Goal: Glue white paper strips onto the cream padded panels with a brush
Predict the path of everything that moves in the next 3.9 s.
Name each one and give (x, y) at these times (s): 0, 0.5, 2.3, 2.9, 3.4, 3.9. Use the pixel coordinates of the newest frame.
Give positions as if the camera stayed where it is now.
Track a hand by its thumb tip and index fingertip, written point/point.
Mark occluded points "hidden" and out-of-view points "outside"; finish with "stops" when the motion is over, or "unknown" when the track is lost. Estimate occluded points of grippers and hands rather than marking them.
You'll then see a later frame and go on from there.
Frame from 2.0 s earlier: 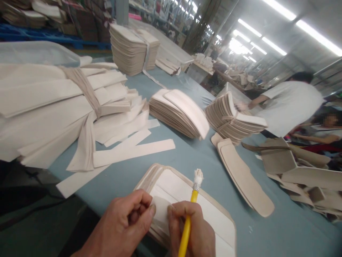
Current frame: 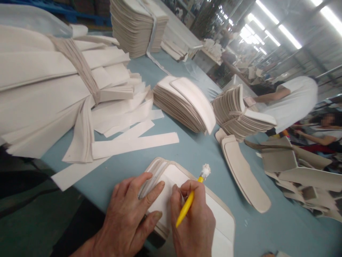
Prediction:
yellow-handled glue brush: (192, 196) (196, 198) (262, 254) (257, 251) outside (259, 240)
white paper strip: (174, 216) (178, 218) (196, 211) (191, 207) (189, 205) (200, 217)
right hand: (178, 188)/(181, 194) (185, 193)/(185, 196) (251, 243)/(247, 246) (246, 243)/(242, 242) (259, 251)/(254, 254) (240, 227)/(242, 223)

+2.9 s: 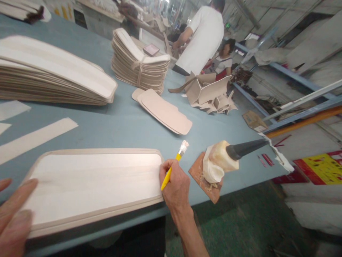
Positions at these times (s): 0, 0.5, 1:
yellow-handled glue brush: (174, 166) (182, 167) (157, 161)
white paper strip: (102, 183) (109, 181) (89, 188)
cream padded panel: (102, 184) (102, 184) (93, 187)
right hand: (166, 168)/(163, 170) (168, 167)/(171, 170) (141, 164)/(145, 159)

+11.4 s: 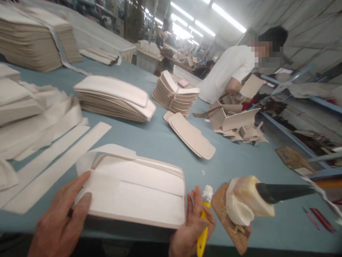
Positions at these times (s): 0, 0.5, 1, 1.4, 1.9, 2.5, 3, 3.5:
yellow-handled glue brush: (204, 223) (173, 210) (128, 192) (120, 179) (114, 183) (148, 193) (206, 215) (216, 204)
white paper strip: (99, 152) (78, 170) (50, 195) (74, 176) (77, 170) (82, 171) hidden hidden

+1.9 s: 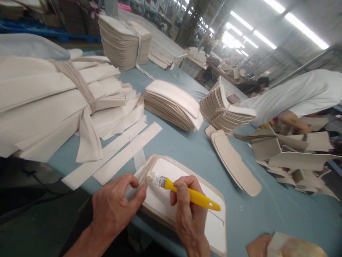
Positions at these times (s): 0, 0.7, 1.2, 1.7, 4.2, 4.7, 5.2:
yellow-handled glue brush: (183, 191) (219, 219) outside outside outside (252, 245) (249, 250)
right hand: (179, 181)/(173, 190) (208, 212)/(205, 221) outside (273, 247)/(260, 248) (280, 234)/(268, 242) (250, 227)/(239, 239) (241, 226)/(234, 247)

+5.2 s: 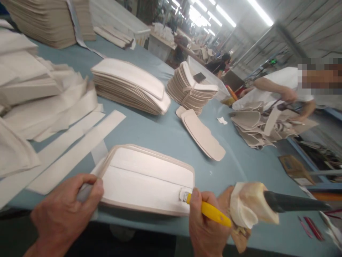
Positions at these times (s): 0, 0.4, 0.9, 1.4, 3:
yellow-handled glue brush: (203, 208) (159, 207) (136, 172) (194, 189) (182, 208)
white paper strip: (100, 157) (98, 157) (93, 158) (93, 157) (37, 224)
left hand: (94, 180)/(91, 182) (92, 181)/(92, 185) (90, 182)/(92, 189) (90, 183)/(91, 188) (13, 201)/(41, 187)
right hand: (196, 191)/(193, 210) (149, 185)/(149, 207) (125, 155)/(125, 174) (186, 170)/(184, 184) (151, 212)/(157, 219)

